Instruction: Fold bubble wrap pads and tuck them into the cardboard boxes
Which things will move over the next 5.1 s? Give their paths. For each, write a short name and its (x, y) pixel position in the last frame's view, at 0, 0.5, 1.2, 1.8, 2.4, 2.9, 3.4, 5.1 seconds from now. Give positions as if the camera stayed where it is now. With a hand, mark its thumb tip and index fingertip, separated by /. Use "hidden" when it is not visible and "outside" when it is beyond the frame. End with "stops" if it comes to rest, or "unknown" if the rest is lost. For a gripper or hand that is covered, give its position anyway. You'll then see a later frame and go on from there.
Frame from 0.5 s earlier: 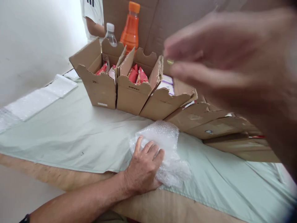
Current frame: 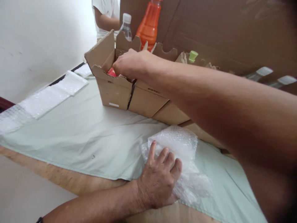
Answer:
crumpled bubble wrap: (188, 183) (187, 186) (118, 164) (62, 110) (58, 108) (64, 107) stops
square bubble wrap pad: (175, 144) (185, 153) (128, 133) (33, 101) (37, 105) (48, 100) (48, 100) hidden
small folded bubble wrap pad: hidden hidden (160, 139) (88, 94) (81, 86) (83, 87) (83, 87) hidden
left hand: (181, 187)/(179, 162) (182, 199)/(180, 159) (117, 184)/(108, 143) (78, 124)/(56, 103) (78, 123)/(54, 103) (77, 128)/(49, 106) (133, 183)/(128, 159) (179, 216)/(184, 200)

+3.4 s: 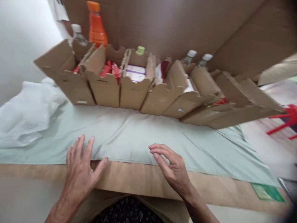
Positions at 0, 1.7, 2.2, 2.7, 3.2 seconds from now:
cardboard box with white carton inside: (246, 108) (246, 108) (222, 141) (219, 139) (211, 134)
left hand: (102, 155)/(92, 136) (141, 168)/(143, 156) (168, 160)/(168, 137) (167, 155)/(165, 136) (166, 143)/(168, 134)
right hand: (155, 153)/(150, 154) outside unknown

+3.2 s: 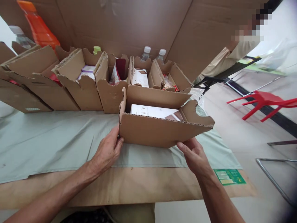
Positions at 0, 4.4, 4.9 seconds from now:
cardboard box with white carton inside: (162, 123) (155, 112) (155, 112)
right hand: (177, 141)/(174, 132) (97, 169)/(96, 158) (74, 146)/(89, 100)

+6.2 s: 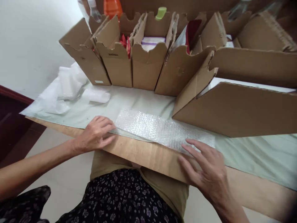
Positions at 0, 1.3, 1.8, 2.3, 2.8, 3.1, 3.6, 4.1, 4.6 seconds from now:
long bubble wrap sheet: (162, 131) (164, 135) (170, 136) (167, 136) (172, 139) (172, 145) (171, 151) (144, 139) (141, 150)
left hand: (114, 132)/(116, 129) (136, 125)/(143, 119) (148, 123)/(151, 122) (149, 125)/(153, 124) (154, 129)/(165, 122) (145, 136)/(148, 129) (140, 144)/(136, 144) (99, 151)/(105, 148) (114, 153)/(119, 142)
right hand: (183, 152)/(182, 146) (195, 135)/(193, 133) (199, 137)/(194, 137) (182, 133)/(180, 131) (189, 139)/(187, 142) (195, 148)/(193, 149) (197, 166)/(193, 170) (214, 186)/(202, 183) (179, 179)/(175, 166)

